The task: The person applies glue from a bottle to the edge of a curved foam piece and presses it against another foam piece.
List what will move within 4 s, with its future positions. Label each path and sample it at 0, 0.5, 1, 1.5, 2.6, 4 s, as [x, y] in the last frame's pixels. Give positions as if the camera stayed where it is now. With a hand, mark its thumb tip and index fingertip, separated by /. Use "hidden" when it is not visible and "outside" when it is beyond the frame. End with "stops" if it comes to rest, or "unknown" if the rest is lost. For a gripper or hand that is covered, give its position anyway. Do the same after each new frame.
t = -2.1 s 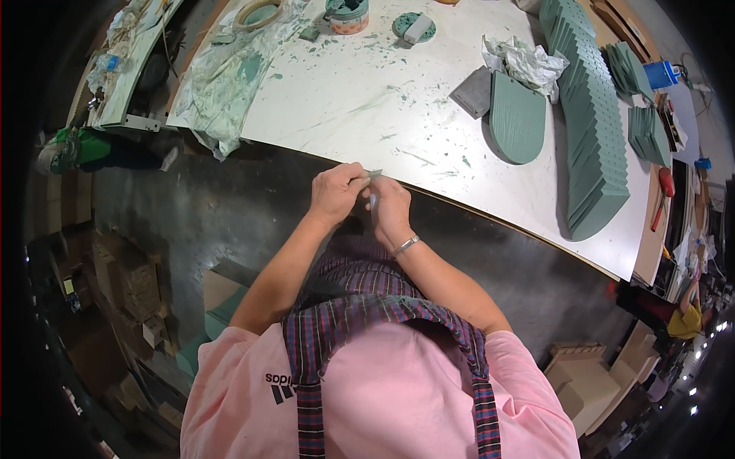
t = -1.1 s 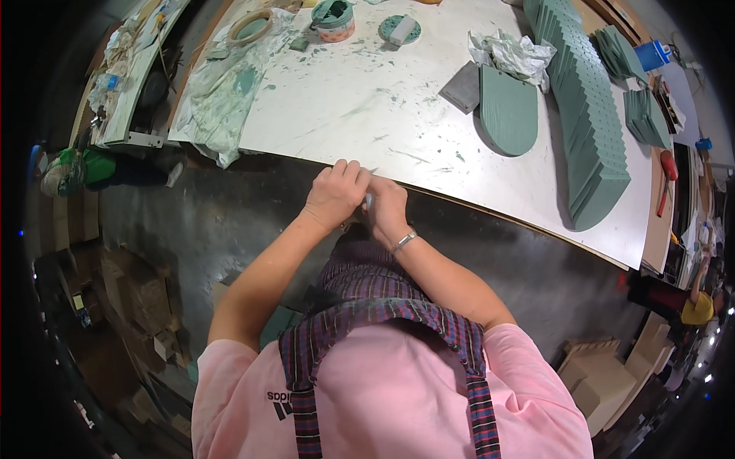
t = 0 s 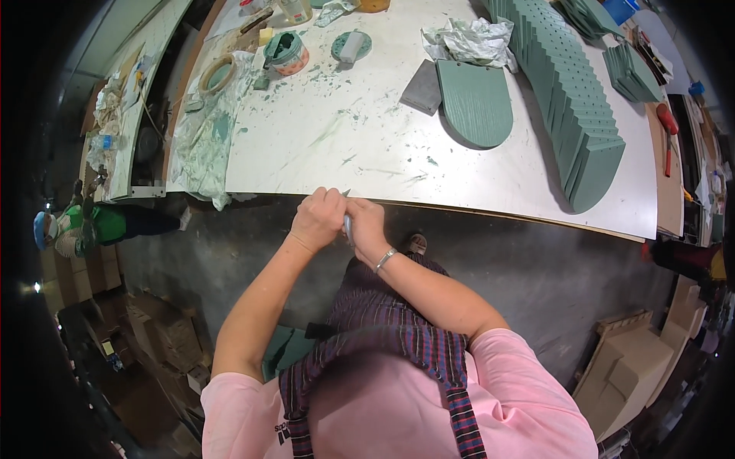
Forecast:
small white glue bottle: [348, 227] [348, 228] [345, 223] [342, 224] [339, 223] [369, 241]
dark metal cutter blade: [346, 193] [347, 196] [347, 193] [345, 195] [347, 193] [262, 148]
left hand: [338, 211]/[337, 208] [339, 212]/[336, 211] [336, 208]/[335, 206] [334, 207]/[333, 207] [332, 204]/[333, 204] [319, 197]/[321, 176]
right hand: [345, 203]/[339, 210] [346, 204]/[339, 209] [347, 200]/[340, 206] [346, 202]/[339, 209] [345, 202]/[341, 203] [379, 226]/[371, 223]

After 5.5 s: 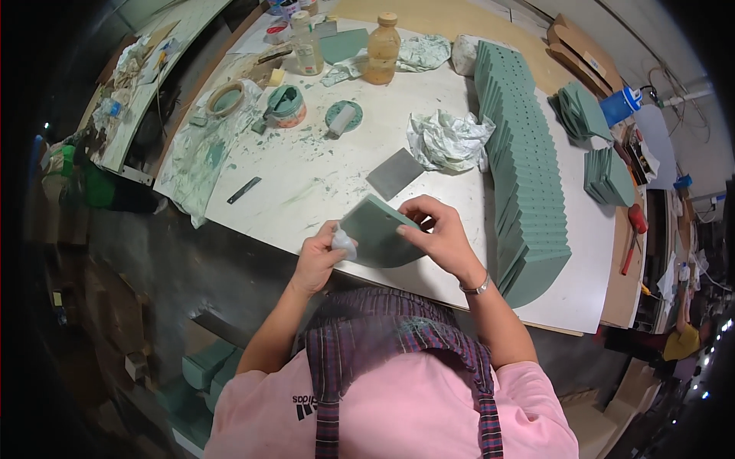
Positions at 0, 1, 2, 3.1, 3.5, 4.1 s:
small white glue bottle: [343, 242] [338, 242] [315, 234] [280, 240] [274, 243] [273, 248]
green round-ended foam piece: [381, 233] [344, 239] [294, 223] [297, 226] [292, 228] [293, 231]
left hand: [348, 255]/[354, 244] [344, 252]/[348, 239] [323, 243]/[320, 226] [277, 250]/[269, 231] [276, 249]/[267, 233] [278, 250]/[266, 239]
right hand: [402, 230]/[404, 217] [362, 240]/[361, 226] [324, 216]/[325, 203] [322, 236]/[317, 219] [324, 240]/[316, 222] [329, 246]/[318, 226]

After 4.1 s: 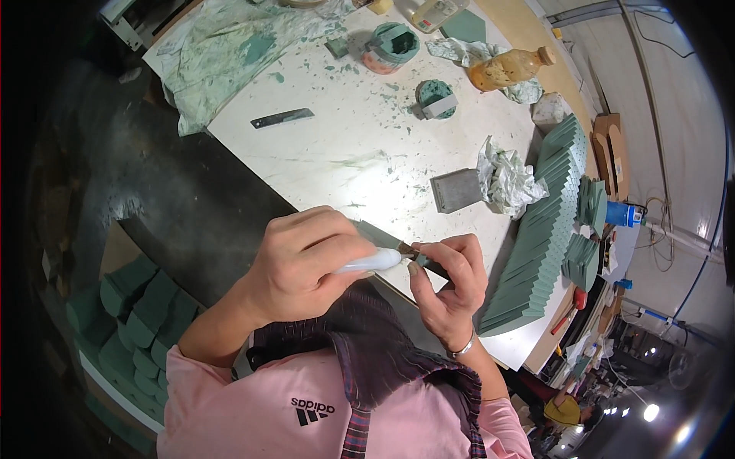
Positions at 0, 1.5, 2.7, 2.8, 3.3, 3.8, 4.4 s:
left hand: [368, 262]/[369, 250] [361, 273]/[370, 257] [355, 274]/[358, 258] [354, 274]/[357, 257] [355, 270]/[354, 252] [356, 270]/[357, 251] [351, 275]/[352, 256]

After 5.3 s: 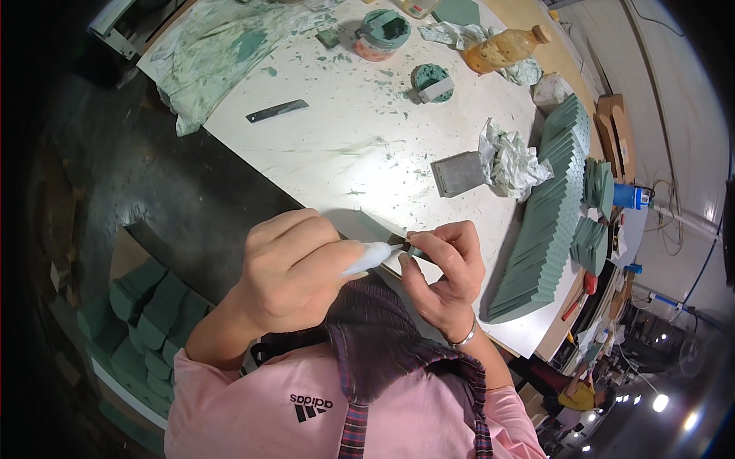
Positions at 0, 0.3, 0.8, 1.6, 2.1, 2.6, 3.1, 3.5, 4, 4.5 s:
small white glue bottle: [369, 257] [377, 254] [378, 251] [368, 257] [357, 249] [320, 217] [323, 161] [323, 48] outside outside
green round-ended foam piece: [400, 241] [398, 240] [399, 237] [400, 239] [399, 239] [392, 244] [411, 234] [434, 227] [443, 208] [453, 207]
left hand: [359, 263]/[358, 247] [363, 260]/[365, 246] [367, 258]/[366, 245] [350, 265]/[358, 247] [345, 255]/[344, 239] [329, 224]/[322, 206] [331, 175]/[330, 154] [327, 70]/[326, 64] outside outside
right hand: [408, 257]/[412, 234] [409, 257]/[414, 235] [411, 258]/[417, 235] [412, 257]/[417, 235] [409, 256]/[414, 234] [396, 276]/[388, 246] [423, 246]/[400, 235] [423, 214]/[401, 212] [456, 187]/[437, 189] [473, 190]/[445, 190]

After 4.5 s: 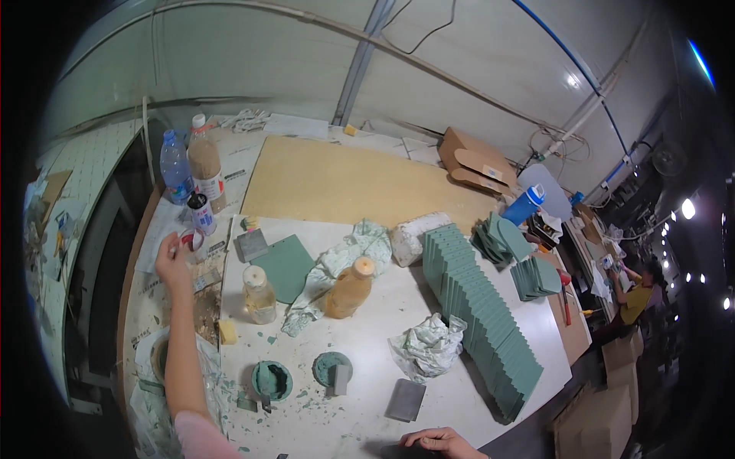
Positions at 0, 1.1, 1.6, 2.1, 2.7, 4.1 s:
green round-ended foam piece: [421, 453] [481, 454] [487, 455] outside outside outside
left hand: [182, 243]/[179, 235] [462, 450]/[447, 452] [470, 454]/[453, 454] [462, 456]/[441, 457] outside outside/[467, 454]
right hand: [423, 439]/[409, 442] [496, 420]/[478, 431] [509, 423]/[489, 435] [502, 432]/[483, 443] [496, 442]/[475, 446] outside

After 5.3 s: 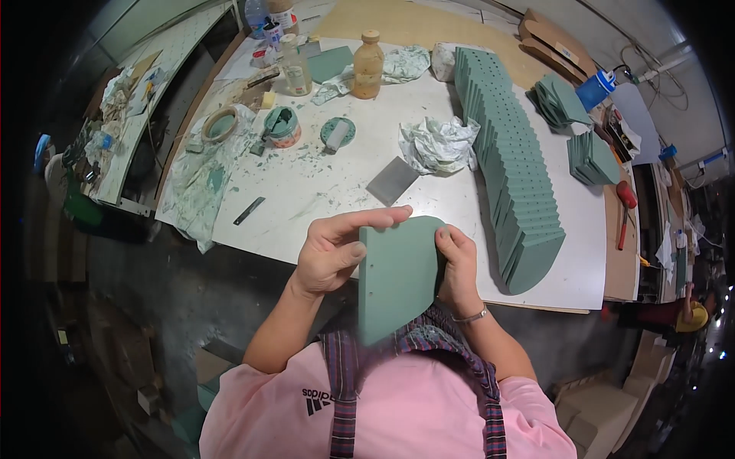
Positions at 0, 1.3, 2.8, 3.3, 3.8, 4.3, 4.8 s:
green round-ended foam piece: [397, 275] [395, 297] [408, 279] [414, 286] [403, 300] [414, 301] [430, 290]
left hand: [365, 250]/[392, 219] [358, 261]/[376, 241] [406, 245]/[429, 239] [401, 300]/[404, 281] [392, 310]/[392, 293] [402, 309]/[396, 292] [414, 305]/[403, 289]
right hand: [436, 229]/[424, 232] [452, 272]/[446, 276] [443, 252]/[436, 250] [429, 256]/[433, 265] [431, 260]/[424, 276] [439, 257]/[434, 274] [456, 247]/[437, 271]

